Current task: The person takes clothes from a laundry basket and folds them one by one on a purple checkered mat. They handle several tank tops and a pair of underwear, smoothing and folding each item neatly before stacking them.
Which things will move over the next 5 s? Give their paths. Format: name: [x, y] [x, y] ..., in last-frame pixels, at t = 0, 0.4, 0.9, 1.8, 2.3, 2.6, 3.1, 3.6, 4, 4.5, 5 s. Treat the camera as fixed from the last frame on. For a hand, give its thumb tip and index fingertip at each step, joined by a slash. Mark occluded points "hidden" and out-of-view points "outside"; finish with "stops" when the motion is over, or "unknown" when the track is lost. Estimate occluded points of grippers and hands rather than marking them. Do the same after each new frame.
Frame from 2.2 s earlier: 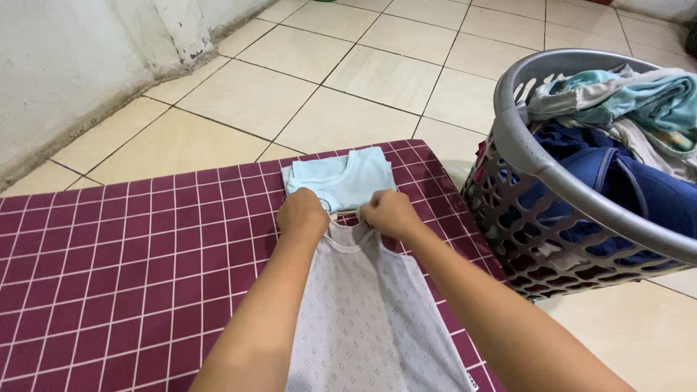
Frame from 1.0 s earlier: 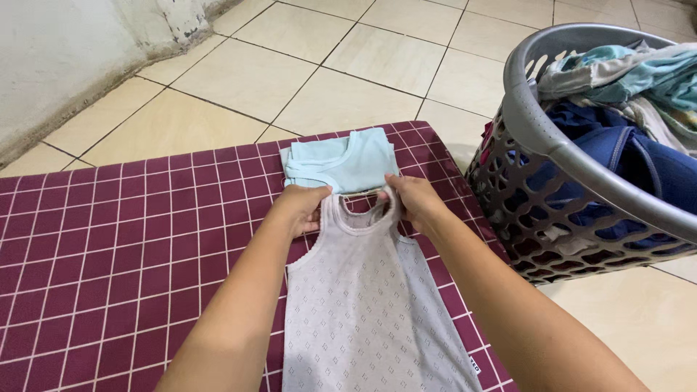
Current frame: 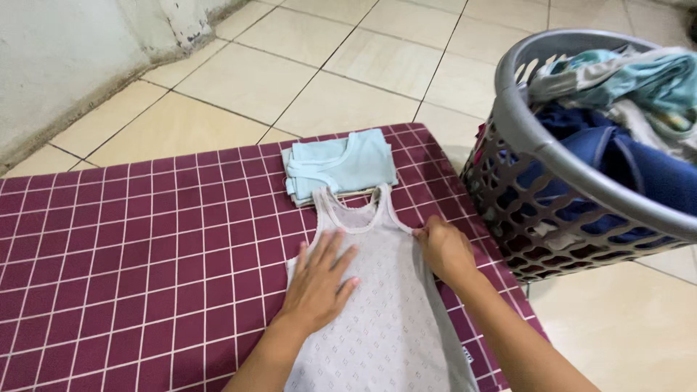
white patterned tank top: [372, 305] [369, 304] [369, 304] [361, 242] [357, 236] [356, 237] [377, 240] [376, 192] [373, 220] [396, 191] [362, 177]
left hand: [357, 279]/[354, 247] [323, 297]/[301, 258] [313, 372]/[304, 354] [309, 216]/[286, 204] [313, 275]/[293, 264] [304, 288]/[305, 275] [280, 214]/[267, 208] [369, 154]/[356, 158] [374, 176]/[380, 168] [385, 246]/[436, 262] [320, 177]/[312, 178]
right hand: [410, 231]/[427, 237] [422, 259]/[432, 243] [435, 348]/[445, 322] [435, 219]/[429, 198] [395, 260]/[414, 230] [418, 267]/[414, 253] [465, 194]/[461, 191] [396, 164]/[389, 163] [379, 192]/[388, 135] [405, 161]/[410, 162] [402, 142]/[403, 151]

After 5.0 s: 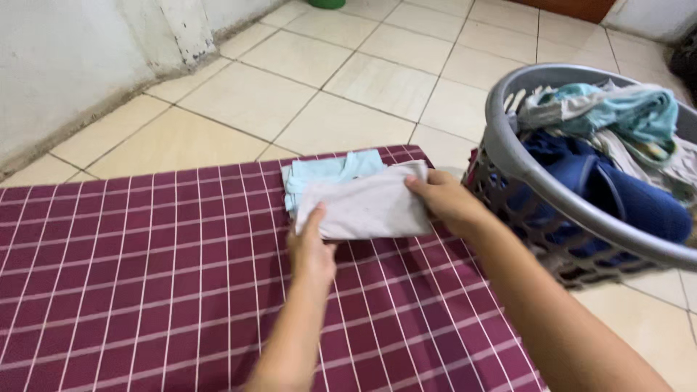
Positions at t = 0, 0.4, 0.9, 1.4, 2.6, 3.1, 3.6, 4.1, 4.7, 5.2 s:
white patterned tank top: [365, 207] [333, 189] [331, 188] [319, 179] [337, 192] stops
light blue underwear: [634, 114] [634, 114] [634, 114] [634, 114] [634, 114] [521, 138] [558, 130] [540, 102] [543, 120] [566, 99]
bunch of gray and green patterned clothes: [662, 169] [662, 169] [662, 169] [662, 169] [662, 169] [662, 169] [662, 169] outside [651, 124] [639, 129]
left hand: [323, 206]/[314, 206] [303, 200]/[266, 180] [298, 213]/[270, 190] [298, 206]/[286, 187] [452, 134]/[415, 122] [500, 174]/[491, 137] [543, 149]/[518, 130] [539, 109]/[511, 109] [540, 123]/[513, 114] [545, 73]/[558, 61]
right hand: [405, 174]/[406, 183] [371, 169]/[383, 160] [382, 163]/[391, 157] [343, 186]/[354, 156] [507, 117]/[499, 101] [548, 175]/[531, 148] [605, 113]/[595, 102] outside [615, 114]/[631, 79] [609, 83]/[628, 80]

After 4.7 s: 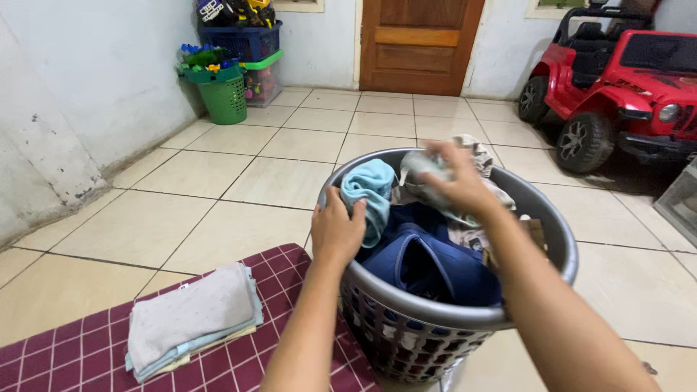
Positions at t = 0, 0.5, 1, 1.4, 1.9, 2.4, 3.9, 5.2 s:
light blue underwear: [368, 196] [368, 182] [204, 359] outside outside outside outside outside
left hand: [362, 200]/[343, 195] [333, 167]/[343, 155] [156, 262]/[170, 280] outside/[110, 389] outside [153, 362]/[152, 342] outside outside
right hand: [422, 179]/[428, 148] [391, 162]/[405, 157] [281, 235]/[290, 243] outside outside [202, 345]/[194, 331] outside [267, 367]/[274, 351]

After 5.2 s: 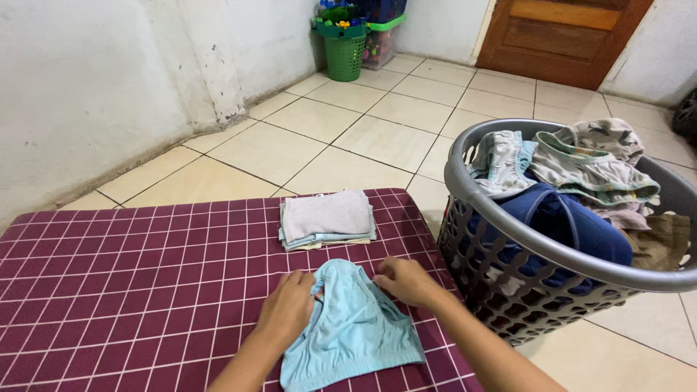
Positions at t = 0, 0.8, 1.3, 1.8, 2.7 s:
light blue underwear: [348, 327] [353, 319] [363, 325] [345, 339] [348, 336]
left hand: [310, 296]/[309, 284] [325, 292]/[330, 282] [307, 292]/[351, 303] [323, 327]/[333, 319] [327, 337]/[311, 309]
right hand: [377, 280]/[383, 271] [372, 253]/[372, 245] [358, 280]/[354, 269] [381, 321]/[377, 323] [372, 323]/[372, 295]

